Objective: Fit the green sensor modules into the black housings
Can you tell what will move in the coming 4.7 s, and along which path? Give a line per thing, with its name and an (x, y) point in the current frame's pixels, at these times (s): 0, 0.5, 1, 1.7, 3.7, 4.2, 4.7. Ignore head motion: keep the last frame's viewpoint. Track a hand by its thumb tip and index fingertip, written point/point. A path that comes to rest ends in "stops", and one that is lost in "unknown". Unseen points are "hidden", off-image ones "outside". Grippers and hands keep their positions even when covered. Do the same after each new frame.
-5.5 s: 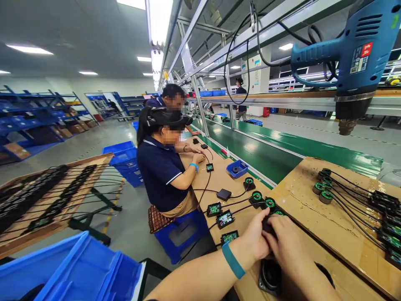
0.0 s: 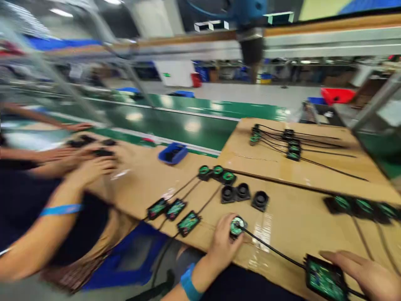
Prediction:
black square housing: (237, 229) (328, 219) (326, 202) stops
black square housing: (260, 200) (260, 200) (258, 197) (256, 219) (261, 220) (262, 218) (263, 216)
green sensor module with cabled board: (237, 225) (336, 217) (325, 198) stops
green sensor module with cabled board: hidden (255, 142) (255, 142) (256, 137) (260, 215) (262, 213) (264, 211)
left hand: (241, 234)/(239, 217) (319, 223)/(324, 210) (286, 219)/(289, 198) (256, 228)/(253, 206) (256, 228)/(256, 213) (256, 222)/(258, 215) (243, 230)/(237, 201)

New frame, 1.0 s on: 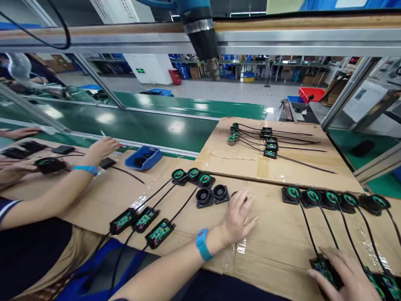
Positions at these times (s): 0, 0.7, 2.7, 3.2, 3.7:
black square housing: (236, 196) (236, 219) (238, 220) (239, 217) (240, 215)
green sensor module with cabled board: (232, 140) (234, 135) (236, 216) (239, 213) (241, 210)
left hand: (259, 216)/(260, 196) (234, 228)/(230, 207) (231, 229)/(231, 214) (232, 223)/(235, 215) (212, 235)/(211, 204)
right hand: (310, 260)/(315, 241) (226, 138)/(233, 138) (221, 233)/(231, 219) unknown

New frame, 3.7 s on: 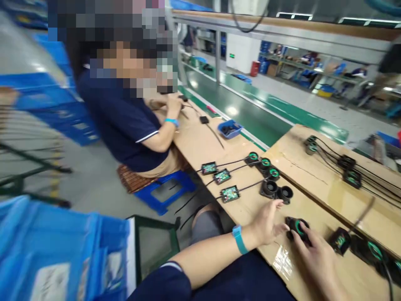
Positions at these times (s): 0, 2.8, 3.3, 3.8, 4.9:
black square housing: (296, 230) hidden (385, 260) stops
black square housing: (285, 194) (289, 207) (289, 210) (289, 210) (293, 223)
green sensor module with cabled board: (300, 227) hidden (385, 258) stops
green sensor module with cabled board: (311, 148) (309, 149) (331, 204) (310, 231) (301, 221)
left hand: (292, 235)/(284, 203) (288, 217)/(292, 202) (290, 216)/(291, 197) (296, 220)/(294, 202) (291, 222)/(301, 213)
right hand: (305, 239)/(307, 232) (309, 151)/(310, 148) (325, 203)/(328, 197) (305, 234)/(303, 221) (296, 224)/(302, 220)

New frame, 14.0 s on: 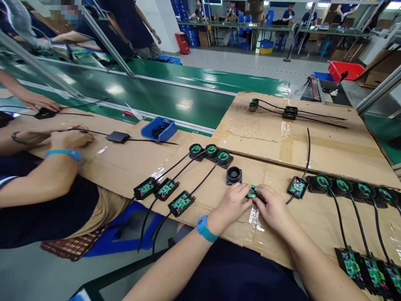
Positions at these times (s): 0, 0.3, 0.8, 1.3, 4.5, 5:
black square housing: (234, 176) (234, 176) (234, 175) (239, 181) outside (54, 109)
green sensor module with cabled board: (253, 192) (251, 192) (254, 185) (241, 176) outside (58, 103)
left hand: (252, 198)/(254, 189) (254, 203)/(249, 182) (242, 179)/(231, 170) (240, 186)/(238, 170) unknown
right hand: (255, 198)/(253, 192) (251, 197)/(248, 185) (251, 189)/(251, 180) (239, 182)/(239, 171) (258, 169)/(257, 171) (257, 169)/(255, 171)

